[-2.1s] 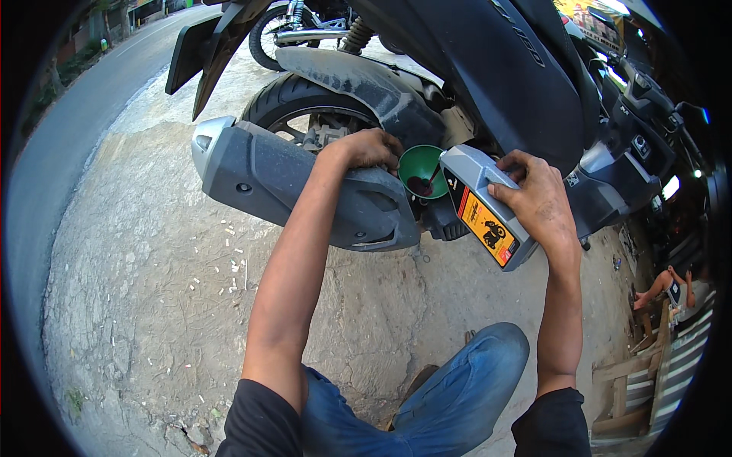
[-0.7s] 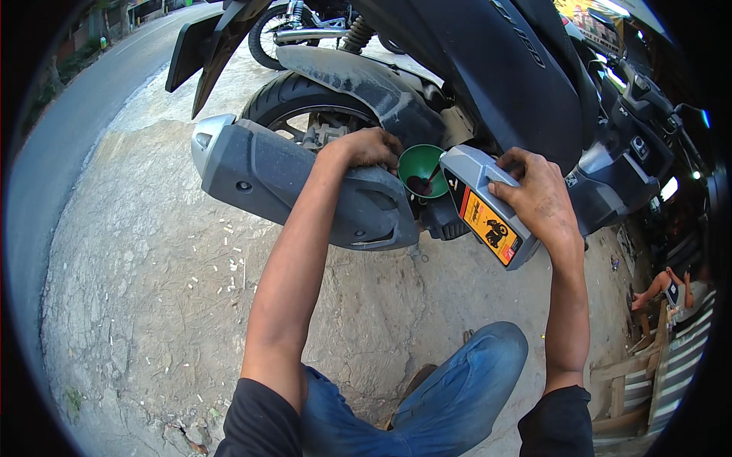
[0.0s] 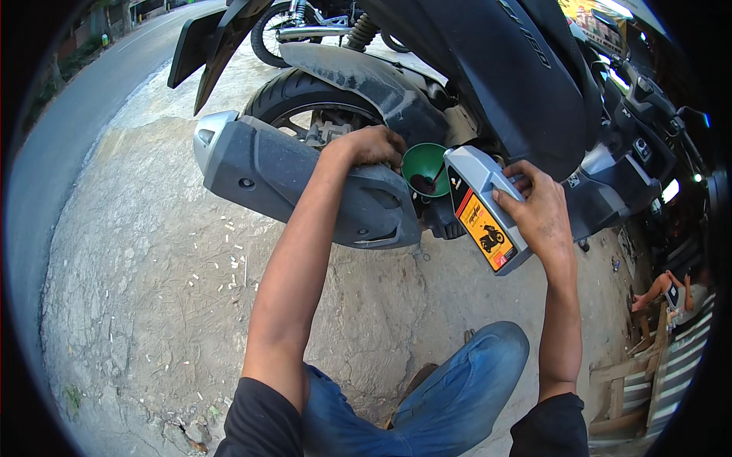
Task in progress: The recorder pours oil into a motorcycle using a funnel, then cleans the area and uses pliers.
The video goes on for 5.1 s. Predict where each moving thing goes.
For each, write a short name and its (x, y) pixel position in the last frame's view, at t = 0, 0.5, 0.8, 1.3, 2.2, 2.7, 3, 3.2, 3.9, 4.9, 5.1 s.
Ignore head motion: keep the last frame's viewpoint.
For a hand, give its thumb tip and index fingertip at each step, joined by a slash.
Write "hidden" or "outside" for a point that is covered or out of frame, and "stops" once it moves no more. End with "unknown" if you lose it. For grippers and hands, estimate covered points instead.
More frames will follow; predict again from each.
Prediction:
right hand: (501, 196)/(508, 179) (499, 203)/(509, 186) (498, 203)/(508, 185) (503, 199)/(511, 182) (504, 193)/(511, 173) (505, 192)/(512, 172) (505, 187)/(511, 169) (503, 187)/(510, 168) (501, 183)/(508, 165) stops

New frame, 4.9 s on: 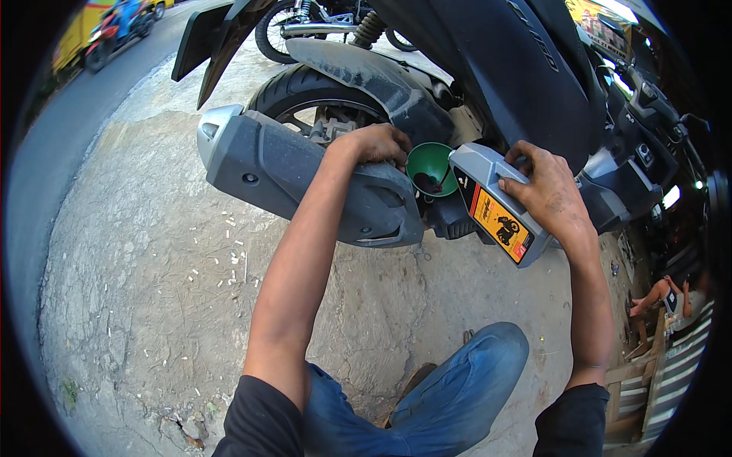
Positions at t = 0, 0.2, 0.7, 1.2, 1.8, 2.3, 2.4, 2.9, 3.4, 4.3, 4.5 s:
right hand: (504, 183)/(513, 162) (504, 181)/(510, 162) (505, 177)/(508, 158) (504, 175)/(508, 157) (500, 176)/(501, 155) (501, 175)/(498, 155) (497, 177)/(497, 156) (497, 174)/(493, 154) (493, 173)/(493, 155) (498, 174)/(495, 151) (499, 179)/(498, 153)

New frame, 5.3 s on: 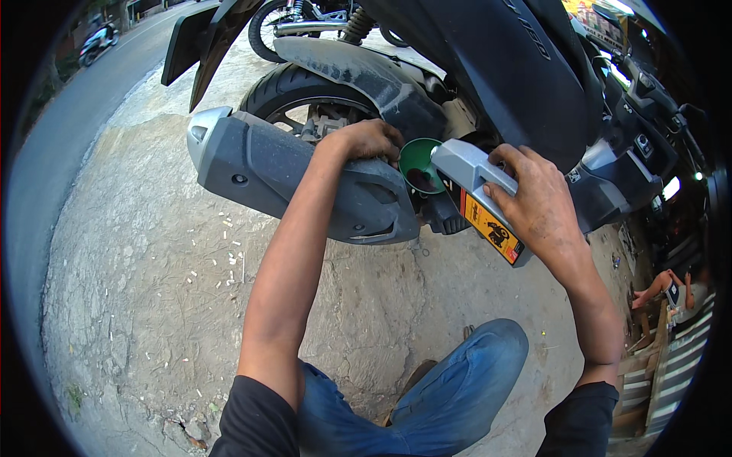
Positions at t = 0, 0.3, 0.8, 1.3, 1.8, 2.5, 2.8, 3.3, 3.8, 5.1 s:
grey oil bottle with orange label: (483, 202) (484, 208) (486, 209) (484, 211) (487, 214) (487, 225) (482, 232) (444, 283) (435, 294) (427, 273)
left hand: (393, 161)/(400, 151) (392, 163)/(401, 152) (395, 166)/(404, 153) (396, 165)/(405, 153) (396, 163)/(404, 154) (398, 159)/(402, 153) (399, 158)/(402, 153) (419, 151)/(405, 147) (419, 147)/(404, 146) (415, 147)/(413, 141)
right hand: (497, 189)/(497, 163) (494, 192)/(495, 166) (498, 194)/(500, 168) (498, 201)/(501, 179) (504, 210)/(510, 188) (497, 232)/(506, 211) (492, 248)/(504, 229) (455, 291)/(463, 288) (440, 300)/(450, 298) (428, 286)/(441, 280)

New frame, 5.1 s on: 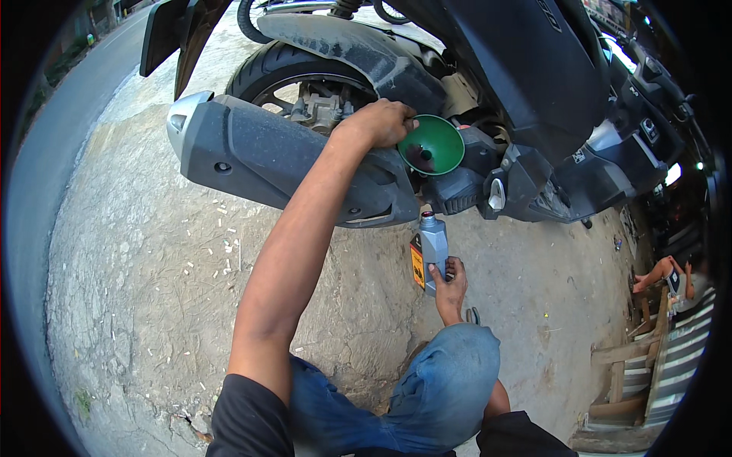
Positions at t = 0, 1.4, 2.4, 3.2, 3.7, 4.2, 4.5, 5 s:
grey oil bottle with orange label: (430, 255) (431, 250) (440, 262) (502, 288) (514, 305) (514, 306) (520, 296) (520, 296)
green plastic funnel: (430, 145) (437, 138) (474, 190) (542, 265) (556, 293) (554, 293) (558, 287) (558, 287)
dirty beige rag: hidden (354, 142) (394, 176) (446, 183) (397, 191) (418, 216) (409, 216) (391, 217)
left hand: (416, 124)/(413, 118) (422, 111)/(399, 89) (465, 159)/(441, 138) (477, 188)/(451, 182) (410, 216)/(426, 189) (413, 237)/(422, 227) (375, 260)/(384, 248) (392, 250)/(410, 241)
right hand: (431, 268)/(444, 262) (430, 269)/(443, 263) (436, 280)/(448, 273) (493, 304)/(504, 302) (503, 314)/(517, 314) (500, 315)/(519, 318) (496, 313)/(502, 309) (571, 202)/(575, 189)

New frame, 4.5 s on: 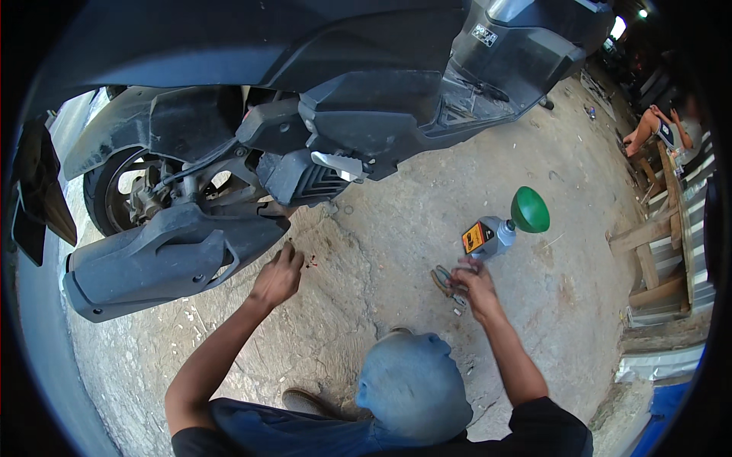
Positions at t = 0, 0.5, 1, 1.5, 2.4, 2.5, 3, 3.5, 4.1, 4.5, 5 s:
dirty beige rag: (292, 223) (259, 244) (282, 211) (305, 246) (349, 308) (348, 307) (342, 309) (341, 306) (334, 308) (334, 309) hidden
black oil dipstick cap: hidden hidden hidden (376, 218) (232, 141) (231, 139) (228, 139) hidden hidden hidden hidden
left hand: (299, 271)/(301, 257) (279, 275)/(287, 261) (306, 242)/(304, 225) (365, 299)/(368, 292) (377, 343)/(384, 316) (374, 344)/(383, 317) (379, 338)/(378, 321) (374, 339)/(380, 314) (369, 341)/(376, 317) stops
right hand: (462, 266)/(471, 256) (510, 93)/(508, 76) (501, 91)/(502, 80) (390, 225)/(380, 190) (255, 143)/(254, 142) (254, 142)/(253, 141) (255, 143)/(249, 142) (257, 170)/(236, 161) (274, 163)/(257, 162) (265, 171)/(259, 158) (261, 172)/(258, 160)

